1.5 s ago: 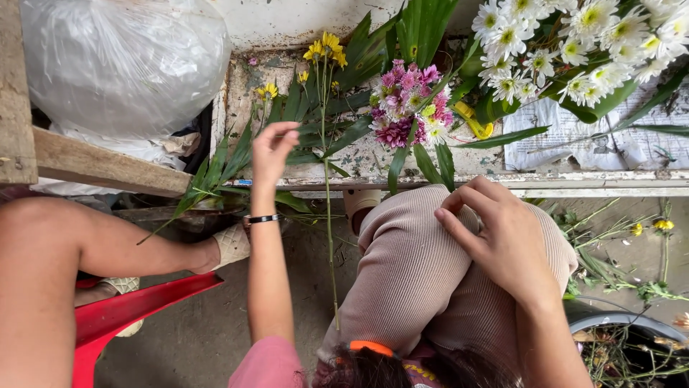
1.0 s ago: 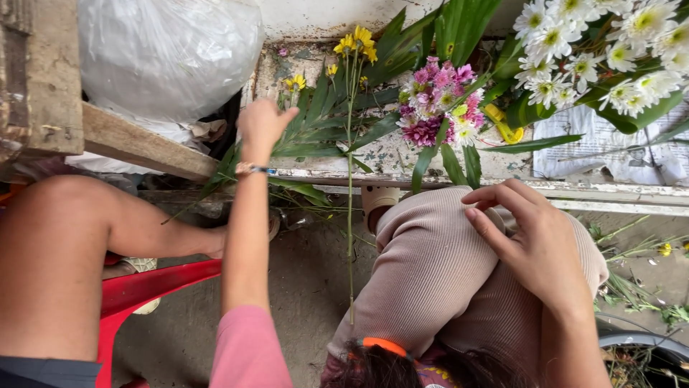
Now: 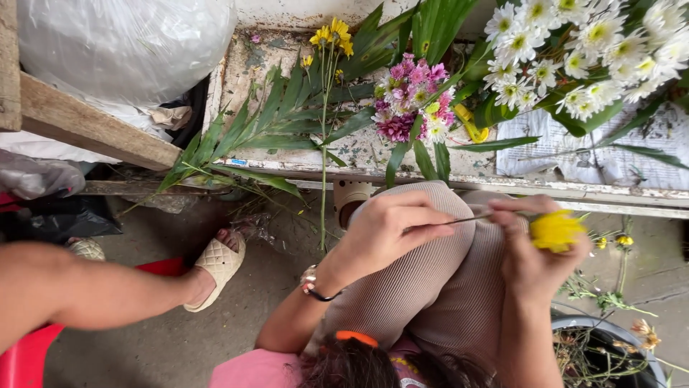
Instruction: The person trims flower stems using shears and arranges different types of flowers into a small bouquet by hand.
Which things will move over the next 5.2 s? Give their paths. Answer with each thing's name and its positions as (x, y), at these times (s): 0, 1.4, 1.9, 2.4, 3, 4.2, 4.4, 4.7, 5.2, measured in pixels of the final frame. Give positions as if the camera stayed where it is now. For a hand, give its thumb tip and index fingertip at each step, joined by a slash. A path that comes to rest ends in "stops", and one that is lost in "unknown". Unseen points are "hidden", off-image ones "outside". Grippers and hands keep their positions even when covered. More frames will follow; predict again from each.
short-stemmed yellow flower: (553, 231) (494, 218) (512, 235) (505, 236) (674, 322) (519, 128) stops
orange-handled shears: (356, 338) (356, 338) (356, 338) (356, 338) (356, 338) (356, 338) (356, 338) (363, 343) (302, 300)
small pink flower bud: hidden hidden hidden hidden hidden hidden outside (655, 297) (612, 340)
left hand: (449, 233)/(454, 222) (356, 233)/(363, 221) (455, 214)/(450, 211) (416, 216)/(412, 216) (336, 180)/(337, 154) (501, 271)/(507, 280) (454, 329)/(468, 326) (367, 354)/(368, 344) (300, 323)/(289, 318)
right hand: (497, 205)/(499, 206) (458, 211)/(461, 210) (464, 223)/(467, 217) (459, 225)/(463, 222) (637, 291)/(639, 298) (636, 216)/(630, 203) (630, 244)/(635, 235) (605, 263)/(638, 280) (539, 300)/(564, 307)

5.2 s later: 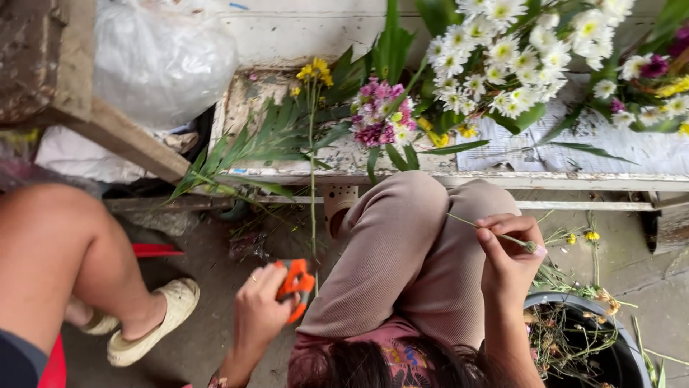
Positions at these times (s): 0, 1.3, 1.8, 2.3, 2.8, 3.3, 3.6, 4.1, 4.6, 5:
orange-handled shears: (296, 285) (330, 259) (345, 268) (367, 267) (371, 265) (377, 263) stops
small pink flower bud: (533, 249) (526, 193) (441, 96) (412, 93) hidden hidden hidden hidden hidden hidden
left hand: (294, 294)/(285, 288) (325, 268)/(328, 242) (351, 241)/(348, 242) (374, 236)/(376, 246) (380, 239)/(378, 242) (385, 241)/(379, 241) (387, 247)/(383, 239) (387, 239)/(380, 241) (388, 240)/(386, 240) (394, 245)/(385, 242)
right hand: (479, 230)/(497, 233) (466, 190)/(505, 157) (416, 105)/(422, 101) (406, 108)/(405, 100) (410, 110)/(410, 116) (413, 100)/(412, 97) (406, 105)/(406, 105) (408, 107)/(402, 102) (405, 106)/(397, 102) (412, 112)/(400, 108)

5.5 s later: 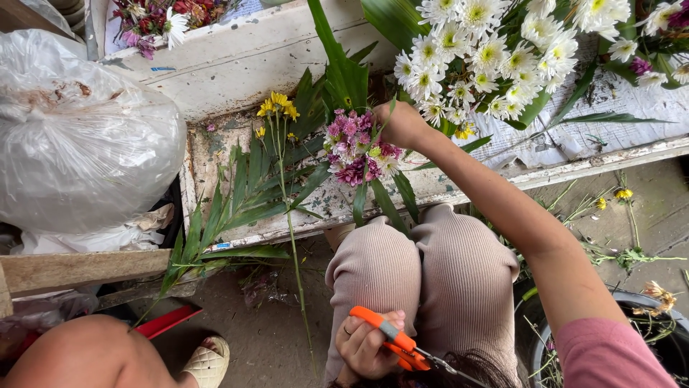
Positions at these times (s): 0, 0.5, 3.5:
dark plastic bucket of clippings: (641, 339) (641, 339) (589, 374)
right hand: (396, 130)/(373, 122) (389, 132)/(383, 132) outside

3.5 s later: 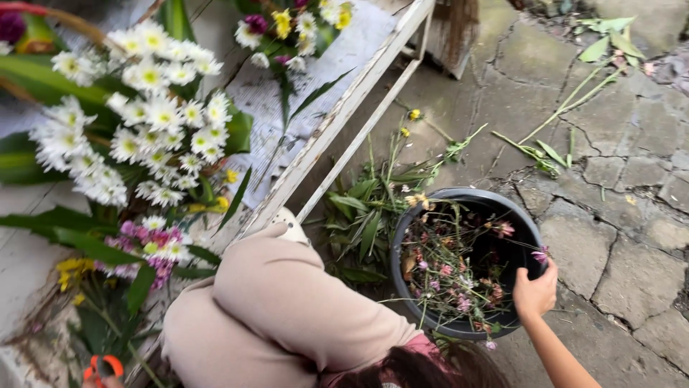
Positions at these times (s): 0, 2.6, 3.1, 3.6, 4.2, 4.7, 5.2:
dark plastic bucket of clippings: (469, 264) (286, 343) stops
right hand: (526, 270)/(546, 260) (131, 358)/(130, 341) (136, 359)/(136, 342) (129, 364)/(132, 343) outside outside/(132, 381) outside/(128, 380)

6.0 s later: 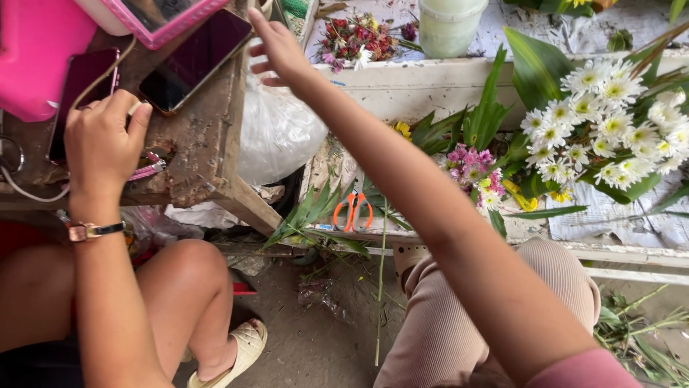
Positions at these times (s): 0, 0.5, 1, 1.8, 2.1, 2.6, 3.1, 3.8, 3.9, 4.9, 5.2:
black smartphone in tan case: (196, 61) (248, 48) outside (359, 252) (369, 250) (359, 229) (394, 200) (411, 196) (411, 196) (435, 188) (463, 205)
left hand: (146, 106)/(134, 113) (196, 151)/(143, 98) outside (384, 323)/(354, 263) (377, 310)/(346, 252) (361, 274)/(352, 233) (404, 266)/(385, 207) (409, 253)/(401, 200) (406, 248)/(399, 200) (411, 224)/(418, 190) (442, 261)/(434, 208)
right hand: (255, 16)/(256, 41) outside/(288, 1) outside (466, 286)/(419, 251) (425, 243)/(392, 232) (400, 266)/(377, 221) (443, 233)/(420, 184) (432, 240)/(429, 190) (434, 241)/(430, 189) (458, 211)/(444, 169) (496, 174)/(476, 164)

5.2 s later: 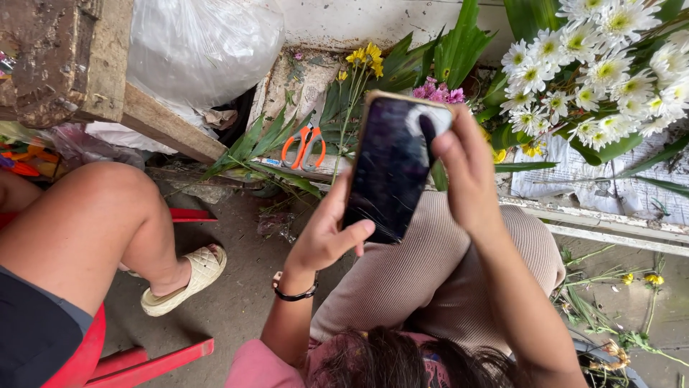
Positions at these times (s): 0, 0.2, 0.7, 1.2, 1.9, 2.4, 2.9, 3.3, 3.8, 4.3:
black smartphone in tan case: (393, 167) (397, 185) (406, 173) (421, 161) (425, 169) (421, 167) (449, 140) (442, 136) (443, 136) (430, 136)
left hand: (367, 226)/(367, 165) (374, 237)/(376, 177) (383, 239)/(383, 169) (390, 202)/(400, 159) (399, 221)/(401, 164) (402, 238)/(403, 167) (406, 225)/(418, 159) (394, 241)/(404, 156) (394, 218)/(413, 149) (386, 229)/(399, 152)
right hand: (433, 134)/(418, 117) (423, 132)/(418, 136) (437, 174)/(430, 103) (436, 168)/(465, 97) (434, 152)/(452, 118) (430, 172)/(446, 110) (489, 216)/(461, 128) (455, 239)/(461, 132) (440, 228)/(461, 131) (432, 232)/(451, 129)

